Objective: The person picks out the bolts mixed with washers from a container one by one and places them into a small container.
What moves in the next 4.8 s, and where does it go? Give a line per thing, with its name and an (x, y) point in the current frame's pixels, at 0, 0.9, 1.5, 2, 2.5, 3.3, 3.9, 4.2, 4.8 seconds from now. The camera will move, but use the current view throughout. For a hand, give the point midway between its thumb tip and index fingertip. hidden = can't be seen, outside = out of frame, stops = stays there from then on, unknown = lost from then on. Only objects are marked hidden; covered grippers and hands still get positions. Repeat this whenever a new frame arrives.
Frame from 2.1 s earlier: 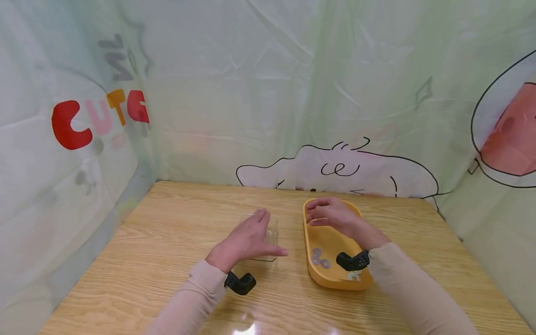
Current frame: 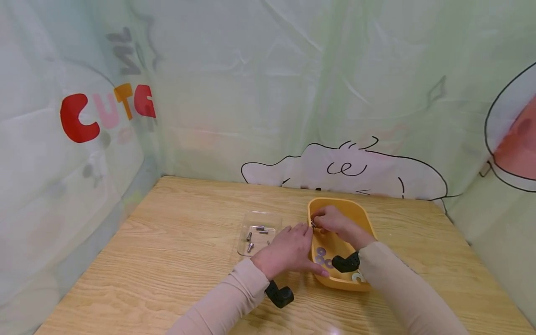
small silver bolt: (315, 225) (315, 228) hidden hidden (314, 232) (314, 220) (298, 220) (289, 222) (269, 229)
left hand: (332, 250) (332, 252) (333, 251) (333, 252) (334, 250) (316, 235) (292, 226) (281, 226) (269, 233)
right hand: (324, 221) (328, 225) (325, 227) (324, 230) (326, 226) (327, 216) (311, 215) (302, 217) (281, 223)

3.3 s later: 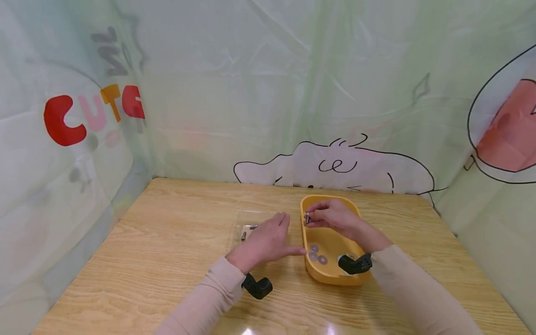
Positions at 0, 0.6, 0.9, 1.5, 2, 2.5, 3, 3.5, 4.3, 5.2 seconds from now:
small silver bolt: (307, 218) (291, 218) (283, 220) (262, 228) (254, 234) (249, 240) (247, 246) stops
left hand: (309, 232) (285, 224) (275, 225) (263, 232) (261, 234) (261, 235) (262, 236) (263, 238) (277, 228) (298, 231)
right hand: (320, 213) (304, 212) (295, 214) (275, 221) (266, 227) (262, 233) (262, 234) (264, 228) (294, 215) (319, 209)

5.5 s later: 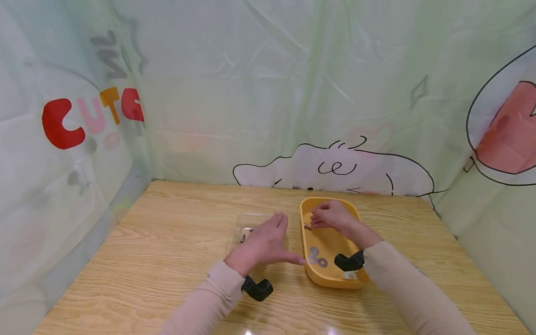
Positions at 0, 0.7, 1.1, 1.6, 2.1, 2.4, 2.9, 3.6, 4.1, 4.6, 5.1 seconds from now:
small silver bolt: (307, 227) (307, 227) (308, 230) (308, 235) hidden hidden hidden (307, 234) (310, 227) (306, 220) (295, 221)
left hand: (307, 237) (323, 247) (326, 247) (325, 251) (325, 250) (325, 250) (326, 250) (326, 250) (322, 245) (308, 236) (294, 233)
right hand: (323, 212) (322, 219) (316, 224) (317, 227) (318, 228) (316, 230) (317, 229) (318, 228) (321, 221) (318, 213) (306, 214)

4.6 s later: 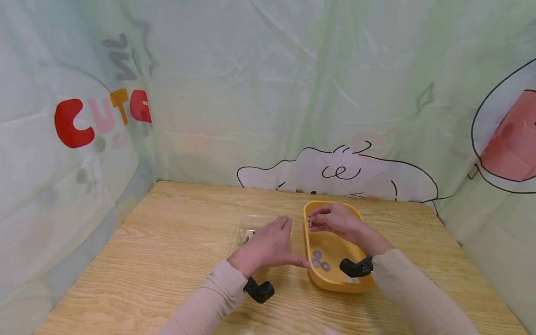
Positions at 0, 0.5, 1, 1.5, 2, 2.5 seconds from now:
small silver bolt: (310, 223) (299, 224) (284, 228) (266, 232) (260, 234) (256, 234)
left hand: (312, 239) (298, 236) (282, 232) (268, 236) (263, 238) (263, 238)
right hand: (322, 217) (310, 217) (295, 220) (277, 225) (271, 229) (268, 233)

